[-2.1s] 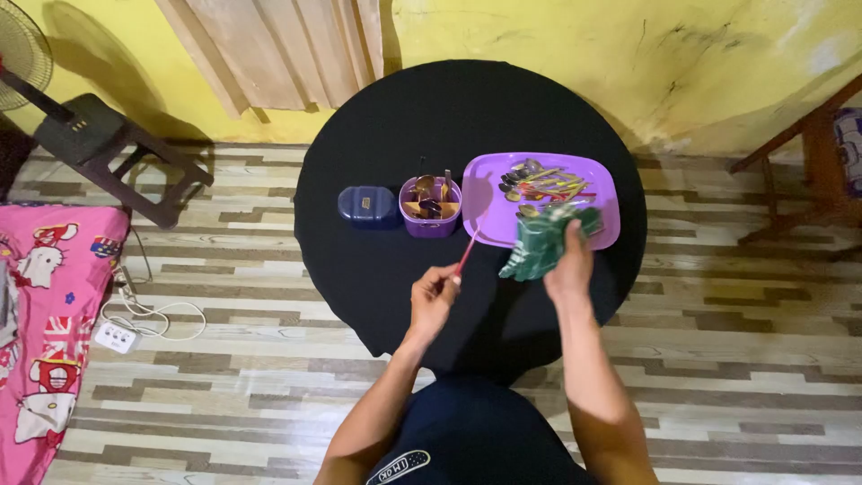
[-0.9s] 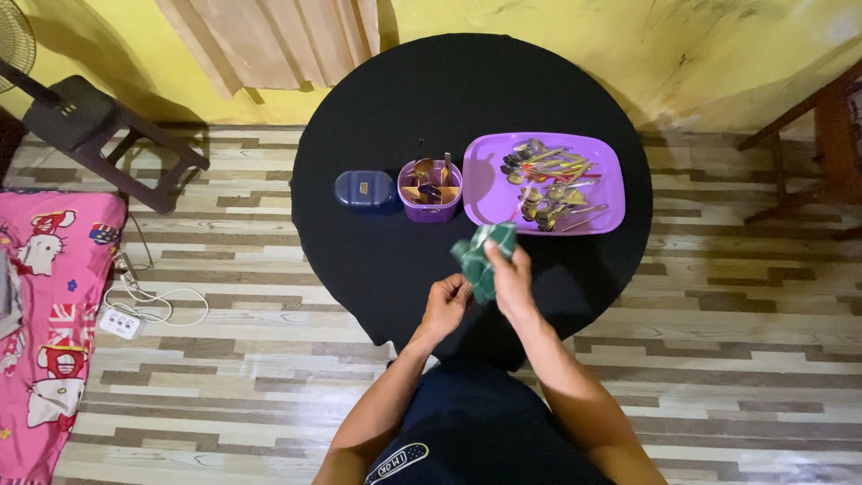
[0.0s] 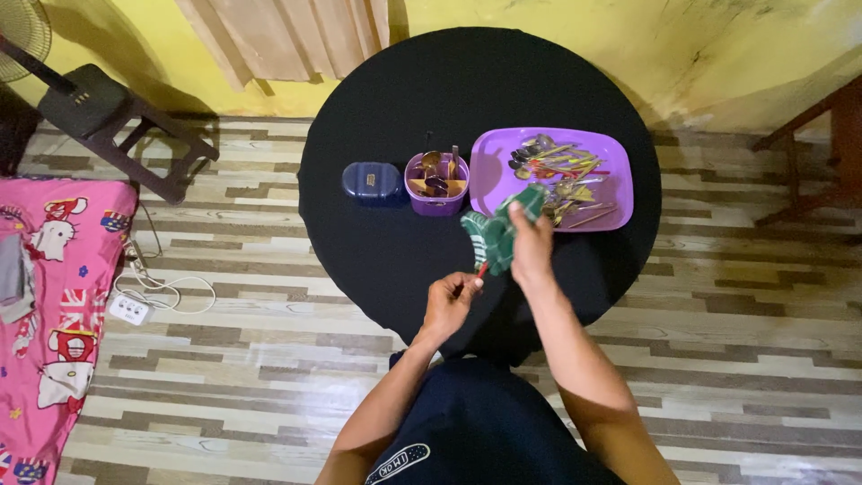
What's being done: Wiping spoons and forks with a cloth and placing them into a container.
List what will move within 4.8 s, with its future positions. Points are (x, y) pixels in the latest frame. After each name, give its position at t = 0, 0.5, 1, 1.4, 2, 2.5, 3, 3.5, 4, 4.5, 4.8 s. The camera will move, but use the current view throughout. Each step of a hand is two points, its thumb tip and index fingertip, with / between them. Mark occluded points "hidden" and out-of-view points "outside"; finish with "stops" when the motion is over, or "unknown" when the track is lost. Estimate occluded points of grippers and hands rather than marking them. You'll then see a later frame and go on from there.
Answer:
green checked cloth: (498, 230) (499, 232) (471, 279) (456, 313) (453, 258) (501, 219) (484, 220) (471, 227) (446, 244) (441, 288) (441, 287)
red chopstick: (496, 245) (488, 256) (494, 215) (441, 229) (463, 238) (450, 223) (479, 222) (467, 235) (467, 210) (437, 212) (427, 209)
left hand: (478, 283)/(480, 284) (473, 286)/(469, 287) (447, 281)/(449, 281) (447, 246)/(448, 245) (449, 263)/(447, 261) (441, 246)/(443, 238) (464, 249)/(465, 246) (456, 258)/(458, 260) (437, 266)/(438, 264) (437, 221)/(442, 221) (433, 222)/(440, 228)
right hand: (520, 205)/(515, 206) (515, 207)/(511, 210) (473, 259)/(468, 258) (450, 284)/(451, 288) (469, 243)/(460, 243) (526, 192)/(510, 188) (496, 186)/(488, 191) (481, 193)/(475, 198) (455, 214)/(448, 215) (433, 250)/(431, 253) (432, 249)/(434, 253)

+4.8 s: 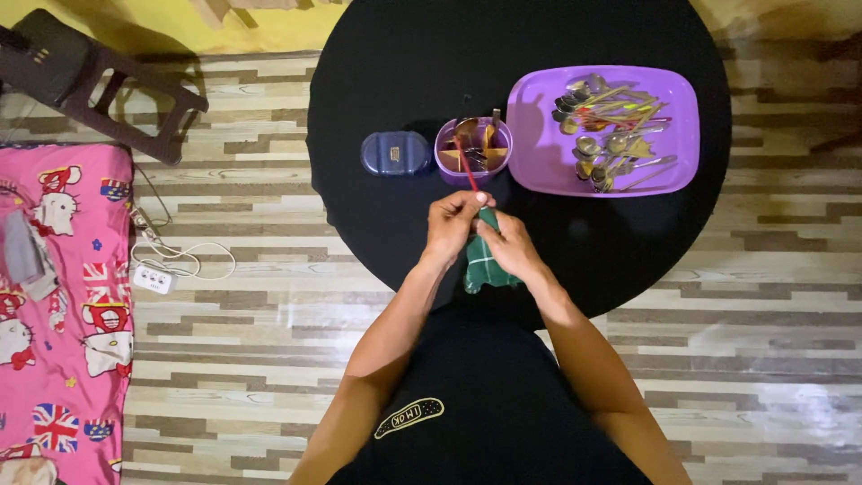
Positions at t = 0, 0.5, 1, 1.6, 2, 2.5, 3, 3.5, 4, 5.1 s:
green checked cloth: (485, 256) (512, 235) (511, 223) (502, 243) stops
red chopstick: (471, 178) (466, 182) (477, 222) (444, 172) (466, 99) (452, 101) (456, 107) (461, 112) (466, 118) (466, 118)
left hand: (482, 196)/(489, 201) (465, 194)/(466, 203) (464, 241)/(469, 232) (439, 158)/(448, 151) (448, 117)/(455, 97) (445, 125)/(448, 121) (447, 131)/(450, 124) (468, 139)/(467, 112) (568, 166)/(579, 133) (587, 143)/(587, 128)
right hand: (478, 222)/(480, 225) (543, 194)/(521, 200) (528, 186)/(523, 196) (449, 215)/(446, 194) (459, 97)/(465, 93) (445, 107)/(449, 105) (450, 118)/(452, 111) (495, 129)/(491, 118) (587, 179)/(596, 161) (623, 145)/(625, 133)

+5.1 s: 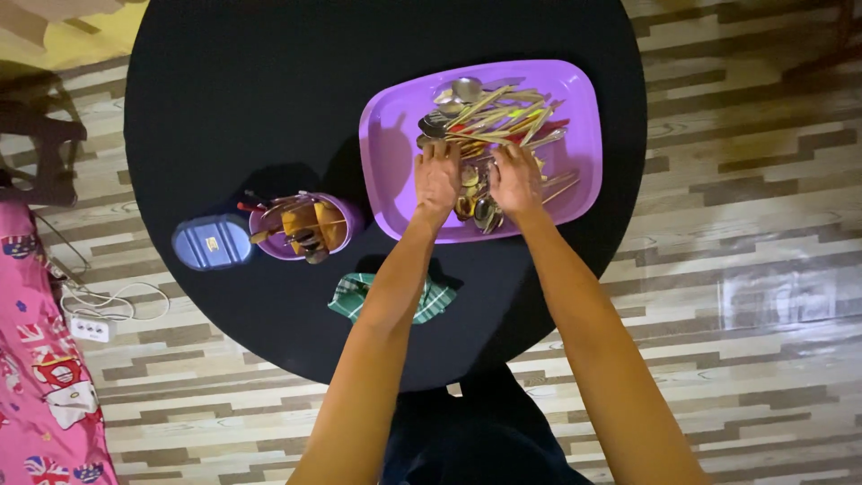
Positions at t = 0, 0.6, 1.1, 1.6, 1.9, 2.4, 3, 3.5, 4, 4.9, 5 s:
green checked cloth: (391, 296) (391, 296) (391, 296) (380, 274) (390, 285) (353, 327) (354, 323) (338, 330) (318, 372) (323, 383) (324, 365)
red chopstick: (501, 141) (489, 155) (395, 224) (326, 274) (319, 275) (346, 302) (357, 329) (353, 318) (333, 336) (343, 297) (363, 301)
left hand: (454, 164)/(452, 144) (446, 175)/(446, 164) (389, 257)/(387, 242) (322, 316)/(324, 299) (315, 320)/(321, 302) (326, 356)/(337, 344) (346, 364)/(346, 361) (343, 359)/(345, 357) (340, 381)/(326, 382) (342, 370)/(339, 372) (338, 369)/(337, 375)
right hand: (493, 165)/(494, 149) (480, 174)/(474, 155) (394, 229)/(394, 226) (381, 281)/(378, 260) (399, 298)/(393, 286) (368, 309)/(368, 303) (382, 293)/(376, 286) (360, 306)/(356, 304) (335, 343)/(332, 337) (329, 349)/(327, 346) (342, 333)/(339, 334)

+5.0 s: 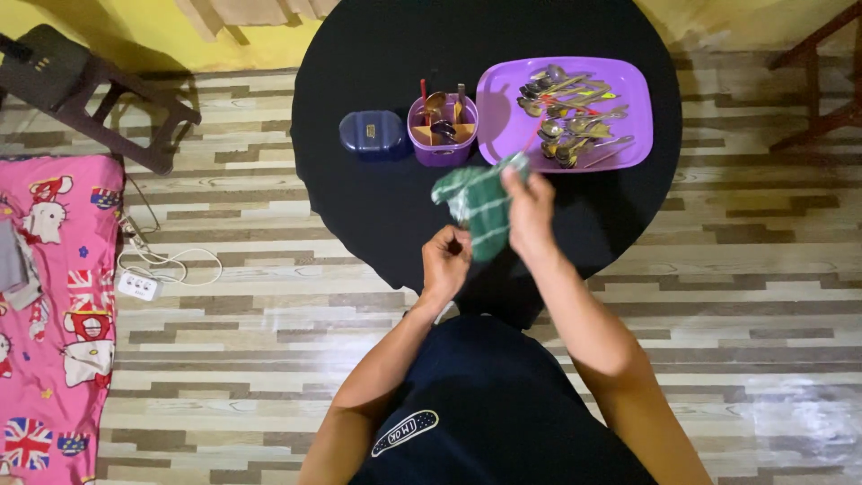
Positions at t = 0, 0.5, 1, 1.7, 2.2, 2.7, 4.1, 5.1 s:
green checked cloth: (481, 205) (495, 236) (496, 253) (520, 259) (496, 220) (560, 141) (479, 205) (476, 213)
red chopstick: (506, 175) (511, 150) (482, 146) (446, 142) (525, 183) (501, 194) (498, 179) (498, 182)
left hand: (463, 248)/(464, 250) (459, 221)/(465, 219) (493, 173)/(498, 173) (452, 158)/(463, 162) (497, 218)/(504, 209) (487, 230)/(491, 219) (476, 225)/(475, 224) (477, 227)/(472, 227)
right hand: (507, 171)/(502, 175) (507, 197)/(502, 204) (498, 211)/(498, 222) (538, 219)/(533, 223) (513, 194)/(504, 198) (616, 122)/(593, 110) (500, 180)/(493, 177) (494, 191)/(491, 184)

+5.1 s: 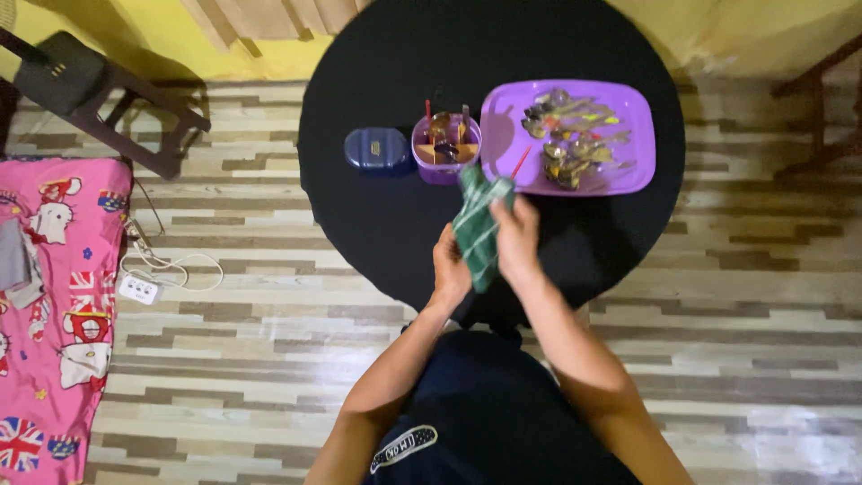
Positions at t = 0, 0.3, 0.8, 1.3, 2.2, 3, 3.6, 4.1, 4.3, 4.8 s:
green checked cloth: (478, 224) (495, 201) (491, 211) (476, 243) (487, 278) (534, 283) (499, 225) (548, 145) (477, 218) (455, 246)
red chopstick: (501, 193) (523, 180) (519, 182) (512, 165) (480, 182) (486, 179) (513, 183) (473, 190) (484, 188) (487, 198)
left hand: (478, 237)/(474, 237) (483, 251)/(490, 244) (477, 246)/(475, 241) (471, 245)/(467, 244) (497, 214)/(506, 222) (505, 200)/(511, 201) (506, 224)/(508, 218) (464, 229)/(468, 218) (459, 228)/(462, 218) (456, 256)/(457, 252)
right hand: (498, 202)/(494, 195) (522, 182)/(515, 178) (509, 191)/(502, 189) (493, 214)/(487, 208) (493, 244)/(493, 245) (531, 244)/(540, 254) (508, 204)/(499, 201) (582, 137)/(568, 132) (494, 201)/(482, 193) (463, 229)/(462, 223)

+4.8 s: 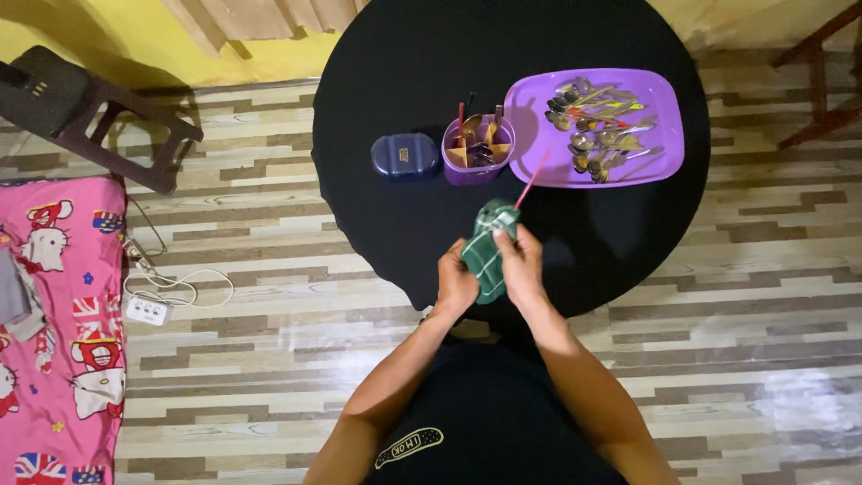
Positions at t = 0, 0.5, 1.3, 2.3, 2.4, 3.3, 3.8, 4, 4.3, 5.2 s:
green checked cloth: (489, 248) (509, 217) (575, 169) (508, 217) (517, 195) (533, 187) (523, 200) (507, 228) (513, 258) (562, 209)
red chopstick: (520, 198) (541, 151) (551, 206) (544, 162) (546, 159) (528, 185) (545, 167) (556, 151) (510, 154) (503, 154)
left hand: (492, 259)/(493, 255) (504, 237)/(509, 232) (533, 239)/(529, 240) (495, 230)/(501, 215) (497, 227)/(500, 225) (502, 222)/(507, 230) (503, 223)/(502, 223) (497, 229)/(495, 218) (525, 190)/(538, 185) (499, 179)/(503, 176)
right hand: (497, 231)/(494, 224) (522, 195)/(517, 190) (594, 142)/(591, 135) (522, 194)/(518, 186) (534, 174)/(529, 166) (555, 158)/(551, 149) (532, 180)/(526, 172) (521, 207)/(517, 200) (522, 216)/(514, 215) (596, 177)/(587, 174)

